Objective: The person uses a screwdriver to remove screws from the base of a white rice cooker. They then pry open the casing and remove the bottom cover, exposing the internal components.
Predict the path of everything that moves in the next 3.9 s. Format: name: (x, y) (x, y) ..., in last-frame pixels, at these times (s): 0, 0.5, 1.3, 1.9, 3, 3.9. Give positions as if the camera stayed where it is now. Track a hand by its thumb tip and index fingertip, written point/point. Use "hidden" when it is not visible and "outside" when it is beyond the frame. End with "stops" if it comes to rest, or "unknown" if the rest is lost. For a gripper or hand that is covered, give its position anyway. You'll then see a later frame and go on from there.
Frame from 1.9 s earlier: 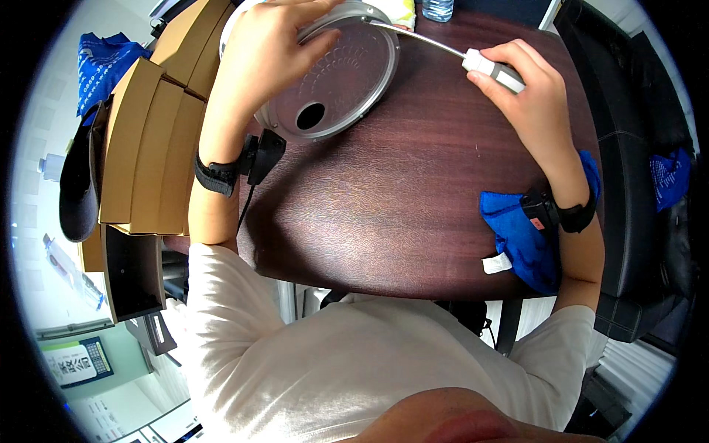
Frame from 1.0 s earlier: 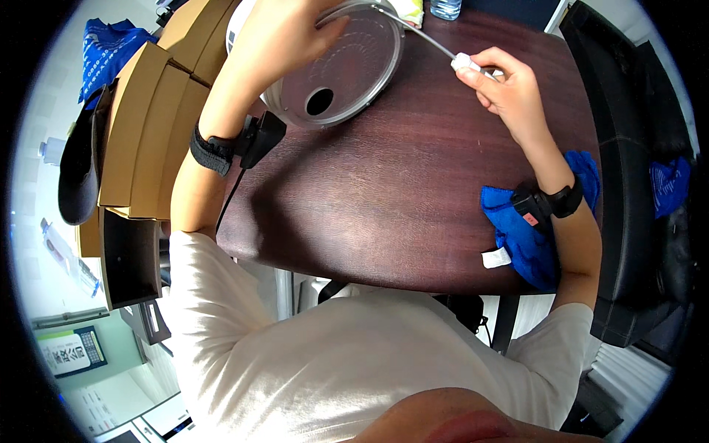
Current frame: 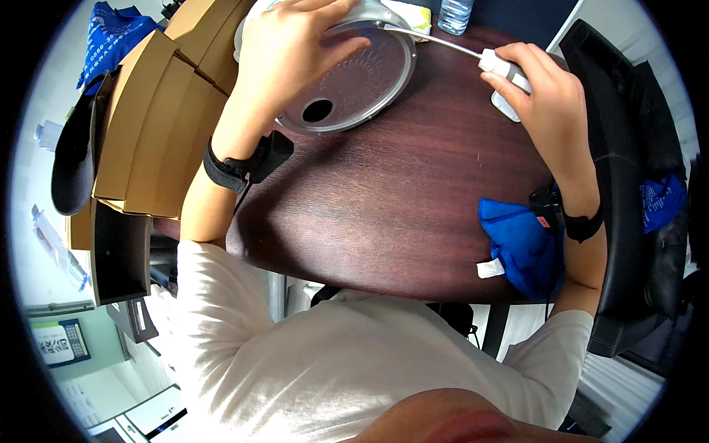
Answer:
screwdriver with gray and white handle: (487, 60) (483, 65) (449, 86) (475, 74) (486, 76) (483, 72)
left hand: (363, 36)/outside (347, 37)/outside (344, 31)/outside (359, 28)/outside stops
right hand: (490, 76)/(503, 55) (482, 80)/(495, 63) (449, 92)/(449, 98) (473, 87)/(486, 76) (482, 90)/(498, 72) (477, 83)/(491, 70)

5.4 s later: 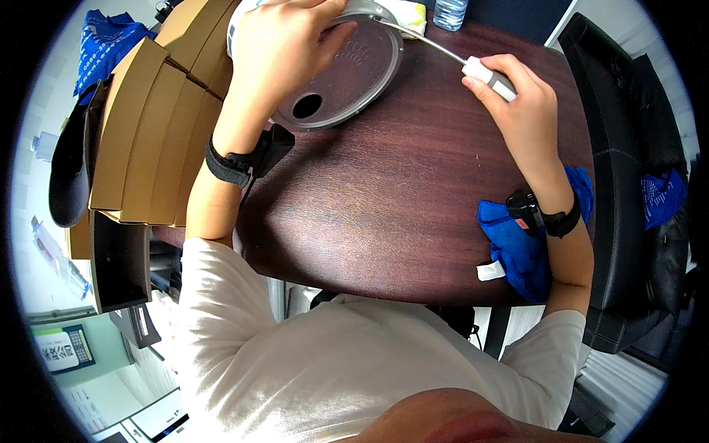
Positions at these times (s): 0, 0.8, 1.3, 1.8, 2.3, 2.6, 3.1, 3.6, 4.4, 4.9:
screwdriver with gray and white handle: (471, 66) (473, 63) (467, 64) (439, 87) (472, 69) (464, 70) (465, 65) (444, 83) (466, 67) (465, 65)
left hand: (355, 21)/outside (353, 19)/outside (340, 20)/outside (346, 16)/outside stops
right hand: (466, 81)/(483, 66) (469, 78)/(486, 62) (461, 75)/(476, 67) (445, 82)/(434, 98) (463, 81)/(477, 80) (457, 82)/(474, 74) (459, 77)/(477, 70) (451, 78)/(442, 98) (461, 81)/(477, 68) (458, 78)/(475, 67)

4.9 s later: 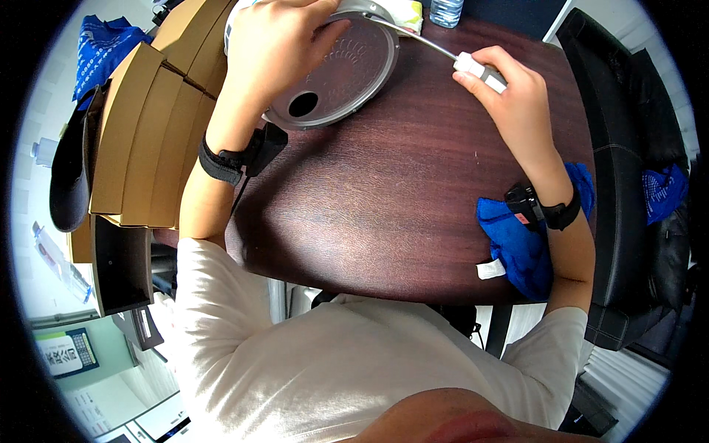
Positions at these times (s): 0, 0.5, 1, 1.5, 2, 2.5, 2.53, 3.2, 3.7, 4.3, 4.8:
screwdriver with gray and white handle: (462, 62) (438, 85) (452, 72) (452, 72) (449, 77) (463, 68) (463, 69) (465, 75) (461, 78) (458, 81) (465, 75)
round silver rice cooker cover: (328, 64) (327, 62) (327, 63) (327, 62) (327, 61) (325, 65) (325, 65) (304, 77) (302, 79) (301, 78) (288, 104)
white rice cooker body: (312, 13) (313, 11) (311, 8) (310, 9) (312, 7) (313, 9) (313, 10) (291, 20) stops
left hand: (344, 18)/outside (343, 18)/outside (344, 18)/outside (346, 17)/outside (344, 17)/outside (325, 27)/(338, 3) (321, 29)/(336, 5) (280, 43)/(277, 24) (276, 42)/(268, 27) (276, 41)/(269, 25) (230, 66)/(224, 51)
right hand: (455, 75)/(472, 64) (434, 86)/(438, 101) (444, 79)/(450, 82) (445, 82)/(458, 82) (447, 80)/(449, 96) (461, 83)/(477, 66) (460, 85)/(477, 66) (459, 92)/(476, 74) (456, 94)/(474, 74) (453, 96)/(470, 77) (461, 92)/(474, 74)

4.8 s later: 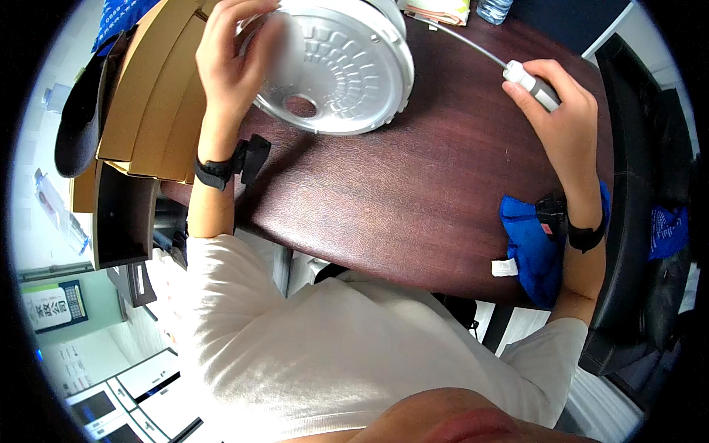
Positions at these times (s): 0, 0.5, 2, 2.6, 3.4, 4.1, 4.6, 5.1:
screwdriver with gray and white handle: (513, 71) (505, 71) (504, 78) (522, 70) (519, 75) (534, 73) (552, 81) (554, 81)
round silver rice cooker cover: (330, 65) (279, 107) (235, 167) (323, 54) (337, 43) (384, 41) (391, 36) (390, 37)
white rice cooker body: (354, 6) (354, 6) (354, 6) (354, 6) outside outside stops
left hand: (274, 18)/(272, 1) (214, 64)/(207, 55) (175, 73)/(195, 93) (311, 29)/outside (318, 27)/outside (382, 9)/outside (410, 4)/outside (406, 1)/outside
right hand: (507, 86)/(521, 71) (497, 86)/(512, 74) (503, 91)/(512, 79) (518, 82)/(529, 71) (515, 89)/(528, 74) (528, 87)/(545, 72) (548, 94)/(564, 79) (550, 96)/(566, 82)

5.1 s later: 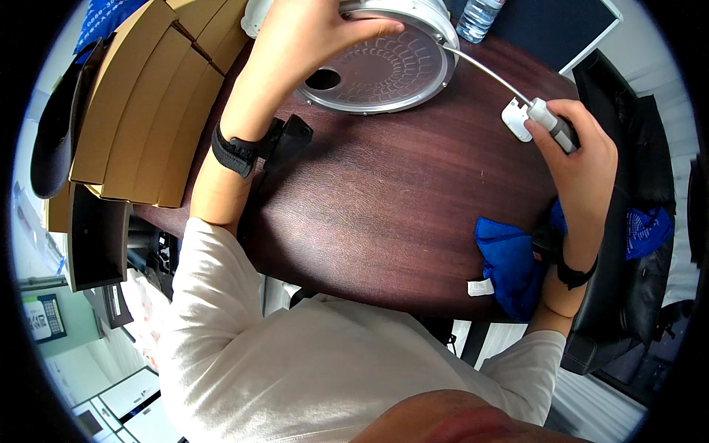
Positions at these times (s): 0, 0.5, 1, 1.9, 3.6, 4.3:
screwdriver with gray and white handle: (536, 109) (530, 113) (536, 110) (507, 113) (540, 83) (529, 89)
left hand: (392, 23)/outside (405, 25)/outside (410, 23)/outside (397, 18)/outside (393, 13)/outside (392, 9)/outside
right hand: (532, 123)/(548, 110) (522, 126)/(544, 120) (525, 122)/(550, 122) (498, 123)/(507, 125) (534, 96)/(554, 84) (520, 98)/(536, 92)

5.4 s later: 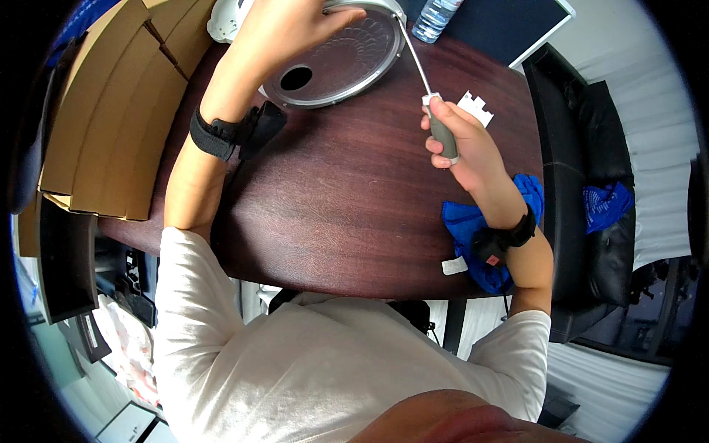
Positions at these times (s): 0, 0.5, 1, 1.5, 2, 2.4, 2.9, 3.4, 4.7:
screwdriver with gray and white handle: (431, 102) (456, 93) (458, 94) (456, 96) (456, 96) (456, 96) (456, 96) (438, 107) (440, 93)
round silver rice cooker cover: (335, 54) (328, 62) (338, 52) (338, 50) (344, 62) (343, 62) (334, 55) (307, 60) (286, 64)
white rice cooker body: (323, 7) outside (332, 6) (331, 9) (336, 8) (336, 8) (338, 2) outside (275, 24)
left hand: (357, 9)/outside (345, 21)/outside (364, 18)/(373, 3) (373, 23)/(381, 7) (377, 29)/(377, 9) (375, 24)/(375, 9) (361, 14)/outside (310, 21)/outside (304, 40)/outside
right hand: (436, 98)/(423, 111) (464, 91)/(448, 102) (464, 92)/(450, 107) (460, 95)/(447, 109) (459, 95)/(448, 111) (459, 95)/(448, 111) (458, 96)/(447, 110) (432, 115)/(437, 115) (431, 106)/(450, 94)

